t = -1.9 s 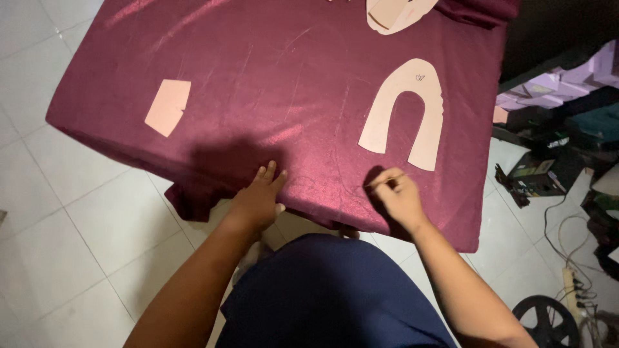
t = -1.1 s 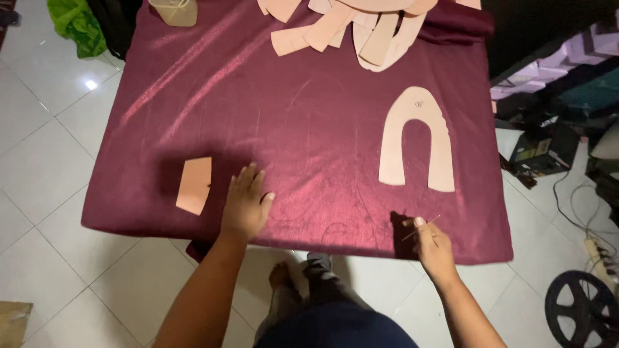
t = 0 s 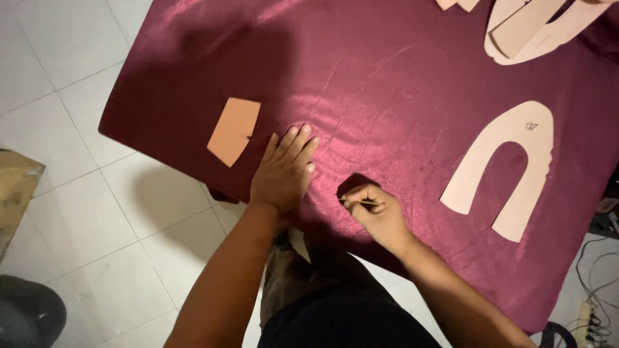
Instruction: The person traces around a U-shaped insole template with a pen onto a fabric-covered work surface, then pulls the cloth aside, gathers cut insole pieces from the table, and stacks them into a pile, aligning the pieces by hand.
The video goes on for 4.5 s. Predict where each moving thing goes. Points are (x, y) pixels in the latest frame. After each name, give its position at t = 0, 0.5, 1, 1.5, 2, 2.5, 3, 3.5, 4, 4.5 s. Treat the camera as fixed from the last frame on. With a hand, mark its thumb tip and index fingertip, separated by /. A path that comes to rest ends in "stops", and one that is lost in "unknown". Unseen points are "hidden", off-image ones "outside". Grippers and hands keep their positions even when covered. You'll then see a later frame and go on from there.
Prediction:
thin gold pen: (360, 201) (347, 202) (347, 206) (345, 209) (357, 198) (441, 102) (451, 63) stops
left hand: (312, 168)/(313, 139) (325, 178)/(317, 139) (327, 177)/(318, 138) (326, 178)/(318, 140) (326, 178)/(318, 139) (323, 182)/(321, 145) stops
right hand: (351, 205)/(348, 200) (337, 205)/(337, 202) (336, 207)/(338, 204) (335, 210)/(333, 206) (349, 200)/(347, 197) (434, 100)/(435, 98) (444, 61)/(448, 57) (439, 55)/(442, 54) stops

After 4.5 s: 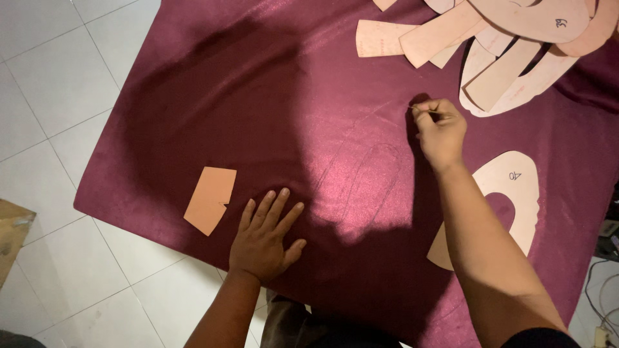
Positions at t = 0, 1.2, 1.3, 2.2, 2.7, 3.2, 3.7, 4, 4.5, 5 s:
thin gold pen: (427, 110) hidden hidden (520, 166) (517, 172) (517, 169) (485, 247) (471, 264) (451, 289) (428, 285)
U-shaped template marked 40: (508, 183) (498, 184) (489, 195) (456, 231) stops
maroon fabric: (348, 159) (348, 159) (348, 159) (348, 159) (348, 159) (348, 159) (348, 159) (348, 159) (348, 159) (376, 147)
left hand: (305, 240)/(300, 203) (290, 240)/(285, 203) (287, 240)/(283, 204) (284, 243)/(277, 207) (282, 244)/(276, 209) (283, 244)/(277, 208) (293, 237)/(290, 197) (297, 235)/(294, 194) (178, 223)/(162, 200) (127, 187)/(108, 183)
right hand: (417, 107)/(418, 108) (535, 167)/(530, 160) (521, 170)/(510, 167) (517, 164)/(517, 162) (513, 168)/(515, 165) (513, 168)/(514, 164) (497, 255)/(480, 238) (417, 296)/(445, 279) (419, 291)/(457, 278) (392, 284)/(437, 276)

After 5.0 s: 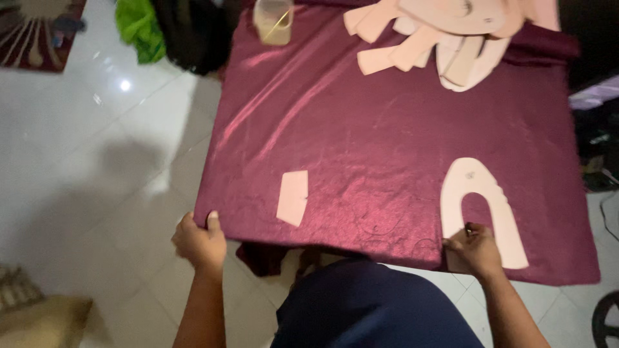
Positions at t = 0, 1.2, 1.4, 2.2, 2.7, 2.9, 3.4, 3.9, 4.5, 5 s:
thin gold pen: (469, 232) (565, 289) (562, 288) (553, 287) (546, 286) (548, 286) hidden hidden hidden hidden
small notched pattern piece: (293, 197) (293, 197) (293, 197) (293, 197) (313, 211) (327, 214) (476, 297) stops
maroon fabric: (392, 140) (400, 154) (403, 152) (408, 159) (399, 152) (401, 152) (409, 162) (408, 165) (405, 176) (430, 182)
left hand: (216, 217)/(199, 220) (281, 229)/(284, 242) (281, 230)/(286, 246) (287, 232)/(291, 242) (298, 211)/(268, 192) (298, 207)/(272, 191) (316, 242)/(321, 249) (329, 240)/(330, 247) (318, 270)/(317, 278) (268, 229)/(276, 229)
right hand: (441, 240)/(473, 224) (556, 266)/(548, 288) (542, 272)/(526, 279) (538, 280)/(527, 283) (535, 269)/(529, 275) (534, 268)/(529, 277) (493, 271)/(471, 278) (467, 260)/(465, 267) (459, 296)/(459, 304) (479, 301)/(479, 310)

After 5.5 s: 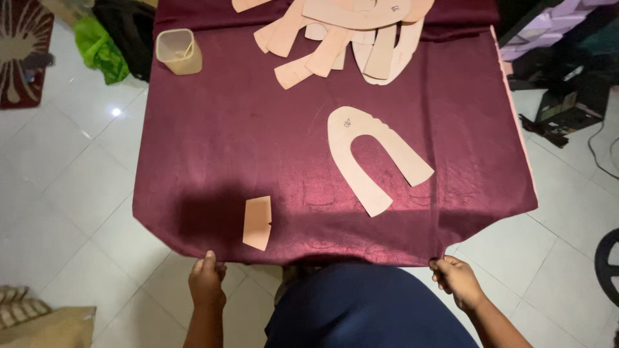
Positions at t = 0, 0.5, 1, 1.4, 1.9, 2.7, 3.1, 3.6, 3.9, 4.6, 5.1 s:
thin gold pen: hidden hidden hidden hidden (493, 210) (541, 218) (557, 226) (520, 188) (528, 197) (546, 215) (560, 229)
U-shaped template marked 40: (354, 129) (354, 129) (354, 129) (357, 148) (354, 136) stops
small notched pattern piece: (257, 222) (257, 222) (272, 237) (273, 238) (275, 163) stops
maroon fabric: (329, 147) (318, 150) (328, 152) (317, 155) (317, 155) (319, 149) (319, 145) (326, 135) (319, 136) (319, 143) (321, 143)
left hand: (209, 249)/(217, 256) (213, 250)/(229, 249) (261, 217)/(267, 218) (260, 241)/(264, 240) (312, 218)/(290, 194) (262, 224)/(268, 233) (252, 231)/(251, 243) (131, 216)/(126, 231) (135, 224)/(149, 237) (120, 230)/(136, 246) (196, 228)/(212, 242)
right hand: (432, 259)/(432, 267) (423, 272)/(420, 280) (430, 281)/(418, 281) (385, 237)/(382, 245) (475, 201)/(482, 193) (522, 208)/(519, 210) (531, 215)/(550, 217) (490, 190)/(516, 174) (491, 191)/(518, 172) (500, 205)/(523, 192) (541, 212)/(540, 220)

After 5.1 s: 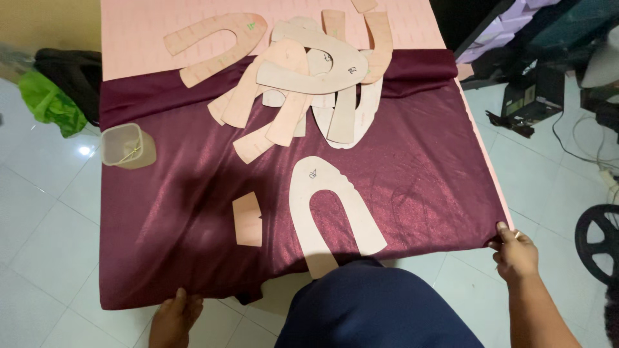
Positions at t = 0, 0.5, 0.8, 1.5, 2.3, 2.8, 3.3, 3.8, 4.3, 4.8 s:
thin gold pen: (516, 235) (526, 241) (530, 234) (387, 84) (386, 103) hidden hidden hidden outside (301, 7)
maroon fabric: (287, 189) (287, 187) (287, 185) (281, 167) stops
pile of U-shaped templates: (300, 85) (300, 85) (300, 85) (300, 85) (300, 85) (303, 89) (322, 110) (291, 127) (272, 189) (274, 195)
U-shaped template with green 38: (379, 60) (379, 60) (379, 60) (375, 57) (335, 103) (340, 103) (361, 128) (322, 128) (308, 191) (310, 192)
left hand: (179, 286)/(197, 295) (173, 294)/(184, 300) (178, 290)/(180, 299) (307, 245)/(293, 222) (298, 193)/(284, 183) (298, 99)/(281, 110) (330, 131)/(322, 137) (301, 145)/(304, 141) (285, 204)/(283, 201) (296, 219)/(293, 215)
right hand: (498, 220)/(499, 228) (504, 224)/(507, 230) (507, 224)/(522, 224) (370, 78)/(365, 83) (368, 99)/(373, 103) (356, 95)/(352, 105) (371, 133)/(358, 129) (348, 105)/(334, 111) (342, 2)/outside (284, 24)/(284, 21)

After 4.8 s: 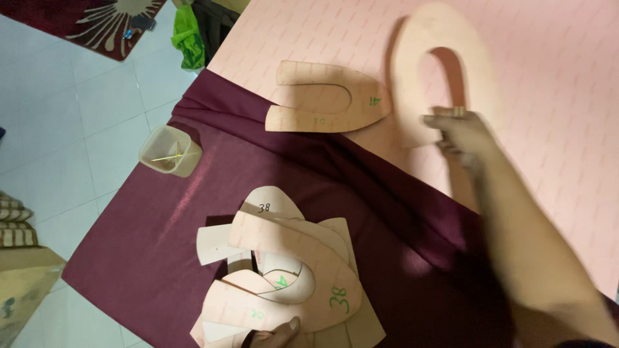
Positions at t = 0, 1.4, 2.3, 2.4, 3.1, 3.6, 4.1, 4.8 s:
thin gold pen: (458, 112) (417, 139) (389, 286) (375, 312) outside (564, 283) hidden hidden
maroon fabric: (329, 208) (329, 208) (329, 208) (329, 208) (329, 208) (340, 255) (340, 247) (343, 234)
pile of U-shaped templates: (285, 285) (283, 289) (277, 318) (264, 323) (225, 282) (236, 289) (243, 276) (250, 255)
U-shaped template with green 38: (329, 293) (342, 269) hidden hidden hidden hidden hidden hidden
U-shaped template with green 41: (368, 100) (368, 100) (349, 206) (315, 226) hidden hidden hidden hidden
plain tan U-shaped template: (438, 31) (388, 111) (363, 240) (345, 280) (303, 265) (300, 265) (295, 254) (298, 252)
left hand: (292, 316)/(296, 303) (308, 295)/(317, 288) (303, 296)/(313, 288) (289, 301)/(303, 291) (218, 293)/(210, 277) (318, 284)/(302, 247) (333, 295)/(317, 256) (341, 304)/(323, 265)
right hand: (424, 118)/(427, 111) (392, 139)/(402, 133) (363, 272)/(369, 277) (348, 302)/(355, 310) outside/(444, 342) (551, 253)/(536, 253) (570, 168)/(564, 166) (392, 66)/(412, 54)

